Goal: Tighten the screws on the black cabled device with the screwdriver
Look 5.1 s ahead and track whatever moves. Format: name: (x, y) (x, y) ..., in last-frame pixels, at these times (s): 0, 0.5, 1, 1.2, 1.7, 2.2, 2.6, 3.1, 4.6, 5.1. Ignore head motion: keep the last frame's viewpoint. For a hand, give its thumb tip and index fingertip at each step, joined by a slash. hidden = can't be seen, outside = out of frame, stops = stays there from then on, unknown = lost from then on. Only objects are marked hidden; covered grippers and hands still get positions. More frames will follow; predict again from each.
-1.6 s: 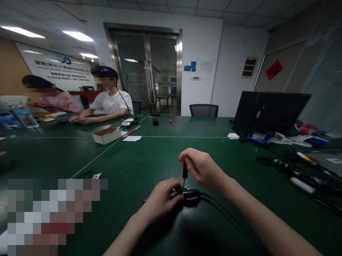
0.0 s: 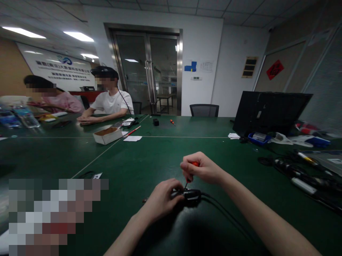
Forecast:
orange and black screwdriver: (191, 173) (189, 170) (187, 168) (187, 168) (188, 164) stops
right hand: (178, 167)/(188, 174) (177, 172)/(187, 165) (181, 170)/(182, 165) (179, 161)/(179, 151) (183, 156)/(187, 147) (185, 153)/(192, 146) (186, 152)/(185, 145) (185, 152)/(185, 146) (187, 151)/(185, 145) (186, 152)/(190, 145)

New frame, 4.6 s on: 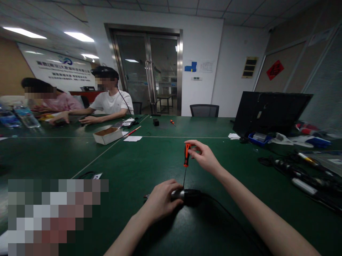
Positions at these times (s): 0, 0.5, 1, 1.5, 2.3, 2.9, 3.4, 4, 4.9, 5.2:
orange and black screwdriver: (186, 163) (189, 164) (190, 164) (189, 163) (191, 163) (189, 163) (187, 162) (188, 163) (190, 162) (193, 159)
right hand: (188, 151)/(185, 145) (186, 152)/(190, 145) (186, 152)/(192, 145) (186, 152)/(191, 145) (187, 150)/(194, 145) (187, 151)/(191, 145) (187, 151)/(187, 144) (188, 152)/(188, 145) (189, 151)/(194, 144) (193, 148)/(194, 142)

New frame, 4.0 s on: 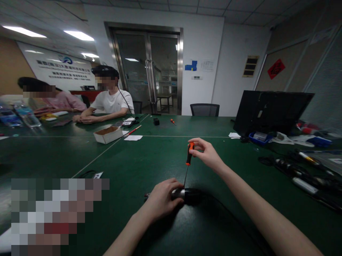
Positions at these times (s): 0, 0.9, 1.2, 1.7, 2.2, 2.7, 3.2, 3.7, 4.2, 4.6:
orange and black screwdriver: (189, 162) (191, 161) (194, 159) (190, 176) (188, 178) (198, 166) (241, 212) (318, 209) (274, 194) (243, 184)
black and silver cabled device: (182, 193) (181, 193) (181, 193) (181, 193) (181, 193) (183, 199) (212, 210) (283, 190) (284, 184) (285, 177)
left hand: (180, 202)/(184, 193) (180, 201)/(183, 192) (180, 201)/(182, 193) (180, 201)/(182, 192) (180, 201)/(181, 195) (183, 208)/(184, 199) (184, 190)/(186, 186) (177, 186)/(183, 182) (177, 188)/(183, 192) (175, 189)/(180, 186)
right hand: (188, 151)/(189, 144) (190, 150)/(194, 143) (193, 147)/(195, 141) (182, 187)/(184, 186) (184, 185)/(181, 185) (189, 176)/(191, 176) (230, 225)/(228, 215) (295, 200)/(298, 205) unknown

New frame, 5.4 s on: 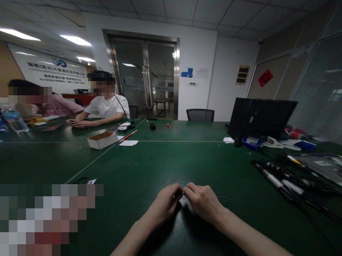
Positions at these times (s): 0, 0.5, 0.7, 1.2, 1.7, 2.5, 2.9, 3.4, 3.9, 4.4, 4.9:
orange and black screwdriver: (208, 197) (206, 198) (207, 199) (209, 197) (254, 184) (294, 186) (295, 183) (293, 182) (292, 184) stops
left hand: (179, 196)/(180, 200) (177, 200)/(180, 199) (178, 199)/(181, 194) (183, 201)/(182, 192) (174, 198)/(177, 196) (175, 199)/(178, 196) stops
right hand: (188, 195)/(184, 194) (186, 201)/(181, 201) (186, 199)/(178, 197) (184, 202)/(181, 201) (243, 179)/(238, 179) (282, 181)/(281, 185) (285, 178)/(281, 186) (282, 181)/(283, 187) stops

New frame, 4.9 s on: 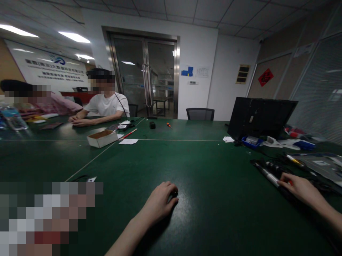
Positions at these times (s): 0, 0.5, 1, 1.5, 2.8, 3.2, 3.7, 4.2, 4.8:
orange and black screwdriver: (290, 183) (292, 184) hidden hidden (220, 192) (210, 193) (197, 195) (200, 163) (192, 164)
black and silver cabled device: (272, 178) (273, 179) (273, 179) (273, 179) (190, 195) (176, 198) (174, 197) stops
left hand: (176, 200)/(177, 196) (176, 199)/(178, 197) (176, 200)/(177, 197) (176, 200)/(178, 197) (182, 206)/(183, 191) (170, 206)/(173, 198) (175, 204)/(175, 197) (176, 200)/(176, 198) (176, 200)/(177, 198)
right hand: (280, 180)/(280, 184) (284, 180)/(280, 184) (284, 180)/(280, 183) (282, 178)/(278, 179) (196, 204)/(196, 195) (184, 212)/(180, 192) (183, 210)/(181, 196) (195, 171)/(192, 161) (181, 166)/(185, 160)

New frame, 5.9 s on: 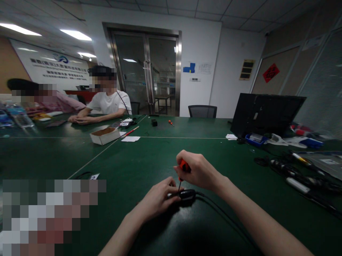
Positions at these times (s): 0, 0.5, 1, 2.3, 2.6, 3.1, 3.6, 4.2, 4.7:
left hand: (180, 198)/(185, 195) (180, 199)/(185, 194) (180, 198)/(182, 200) (176, 205)/(183, 197) (175, 204)/(185, 192) stops
right hand: (177, 168)/(179, 168) (174, 170)/(176, 170) (174, 180)/(169, 170) (181, 178)/(178, 169) (178, 175)/(180, 169) (183, 175)/(183, 169) (187, 174)/(184, 169) (183, 173)/(183, 168) (188, 175)/(182, 170)

